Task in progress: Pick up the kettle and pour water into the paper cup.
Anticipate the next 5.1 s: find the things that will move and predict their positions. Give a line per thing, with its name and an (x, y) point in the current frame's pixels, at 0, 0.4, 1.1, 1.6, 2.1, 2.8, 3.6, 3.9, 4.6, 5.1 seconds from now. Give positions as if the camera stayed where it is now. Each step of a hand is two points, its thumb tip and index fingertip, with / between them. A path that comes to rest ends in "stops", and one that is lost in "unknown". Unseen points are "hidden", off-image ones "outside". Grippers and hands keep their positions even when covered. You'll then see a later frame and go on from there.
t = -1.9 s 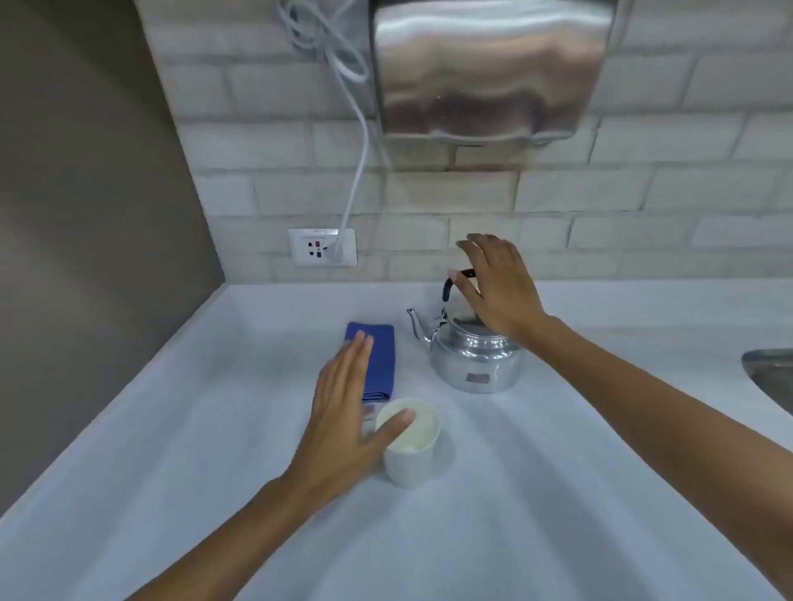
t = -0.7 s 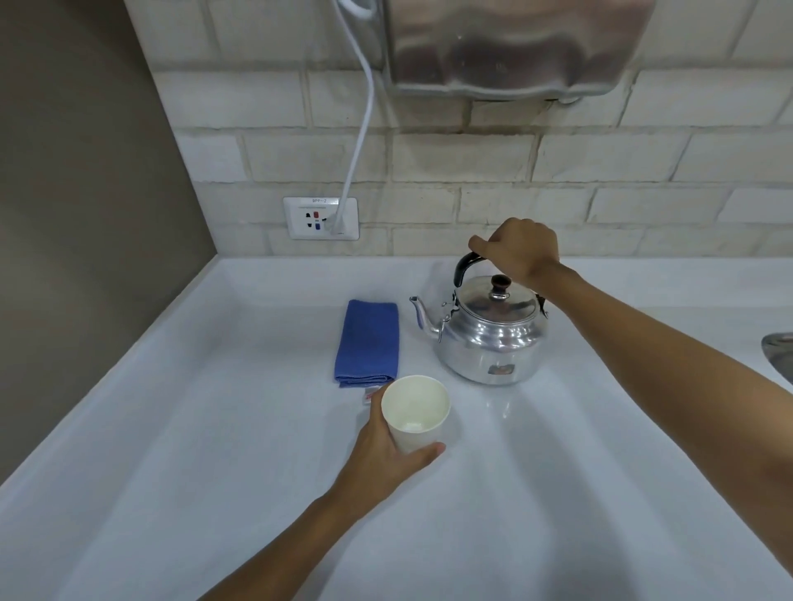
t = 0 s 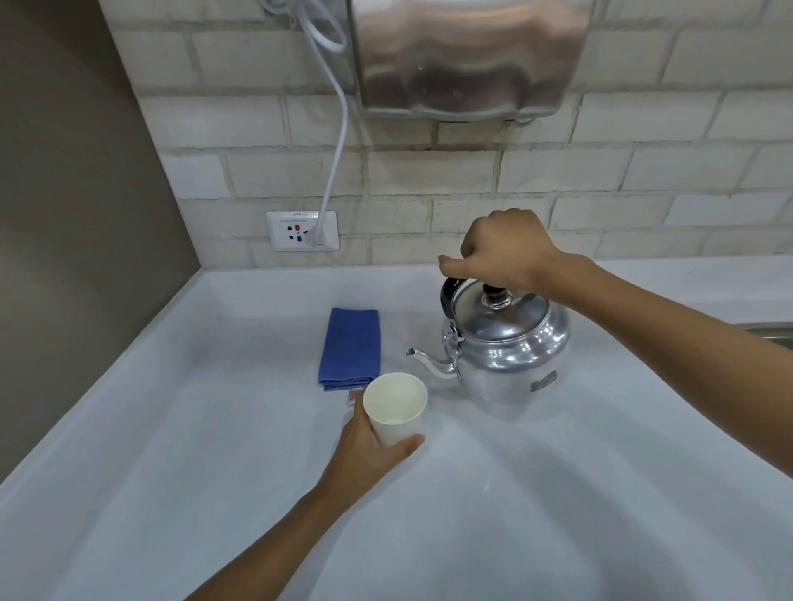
right hand: (444, 257)/(494, 260) (431, 266)/(488, 265) (419, 265)/(478, 261) stops

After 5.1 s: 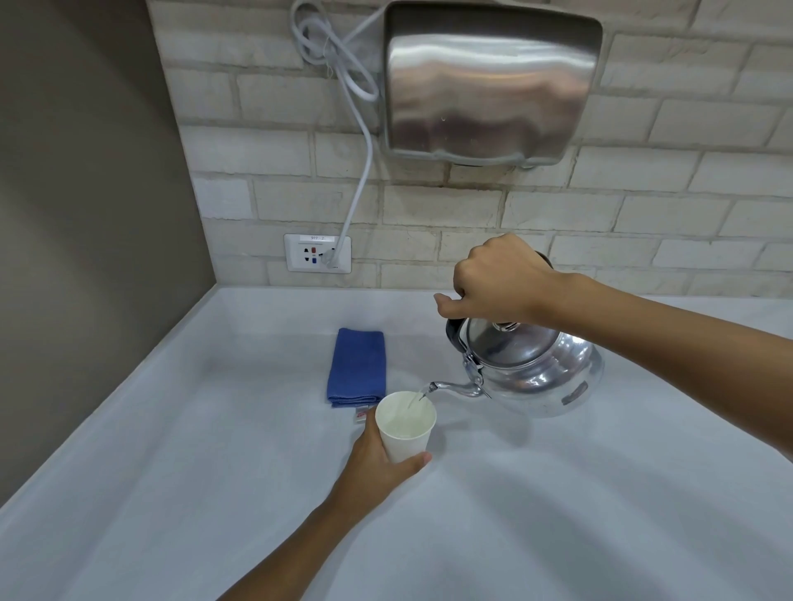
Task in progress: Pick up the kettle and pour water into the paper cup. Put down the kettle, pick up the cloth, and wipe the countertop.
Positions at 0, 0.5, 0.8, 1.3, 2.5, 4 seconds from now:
silver metal kettle with black handle: (532, 361) (531, 360) (532, 360) (532, 360) (525, 386) (463, 355)
left hand: (434, 454)/(396, 402) (434, 455)/(400, 404) (432, 454)/(394, 401) (433, 454)/(396, 402) (434, 456)/(397, 400) (357, 489)/(345, 420)
right hand: (436, 290)/(490, 287) (436, 289)/(491, 285) (435, 291)/(490, 288) (434, 292)/(488, 288) (479, 290)/(525, 305) (483, 395)/(490, 371)

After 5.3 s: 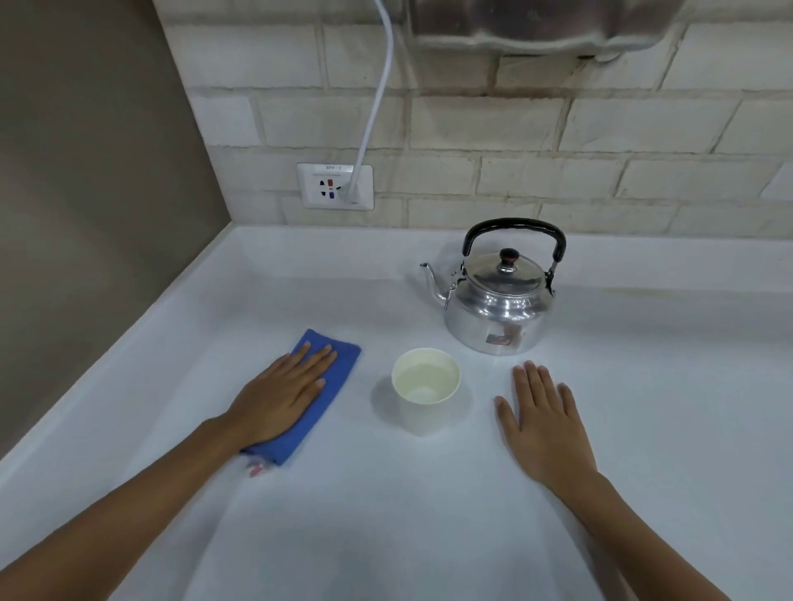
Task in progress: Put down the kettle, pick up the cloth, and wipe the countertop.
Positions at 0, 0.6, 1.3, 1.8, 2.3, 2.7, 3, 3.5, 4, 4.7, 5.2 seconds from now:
folded blue cloth: (301, 395) (289, 482) (294, 495) (315, 530) (452, 549) (446, 547) (495, 559) (527, 472) (501, 436) (534, 537) (468, 578)
left hand: (321, 378)/(330, 343) (311, 459)/(312, 409) (315, 463)/(296, 420) (333, 498)/(312, 445) (467, 509)/(446, 445) (349, 448)/(330, 403) (346, 449)/(328, 405) (345, 459)/(331, 406) (345, 459)/(331, 403) (346, 449)/(330, 405) (347, 447)/(329, 404)
right hand: (502, 399)/(521, 364) (503, 400)/(521, 367) (503, 399)/(523, 366) (502, 399)/(522, 365) (510, 400)/(526, 370) (404, 504)/(437, 447) (463, 523)/(478, 459) (501, 447)/(503, 400) (470, 423)/(456, 382) (512, 508)/(512, 453) (426, 539)/(446, 473)

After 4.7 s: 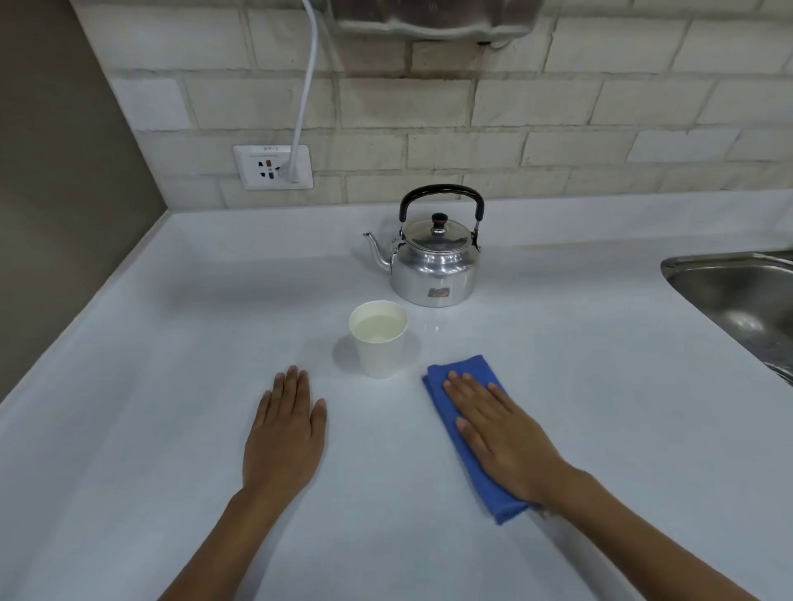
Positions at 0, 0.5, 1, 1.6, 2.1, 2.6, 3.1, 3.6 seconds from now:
folded blue cloth: (480, 436) (431, 475) (441, 474) (417, 485) (340, 447) (278, 404) (270, 385) (321, 320)
left hand: (315, 399)/(295, 365) (316, 397)/(295, 364) (412, 419)/(380, 369) (431, 443)/(407, 392) (349, 400)/(321, 367) (290, 367)/(268, 340) (292, 358)/(287, 323) (341, 298)/(337, 275)
right hand: (460, 417)/(456, 374) (394, 449)/(405, 398) (469, 339)/(471, 315) (452, 348)/(456, 322) stops

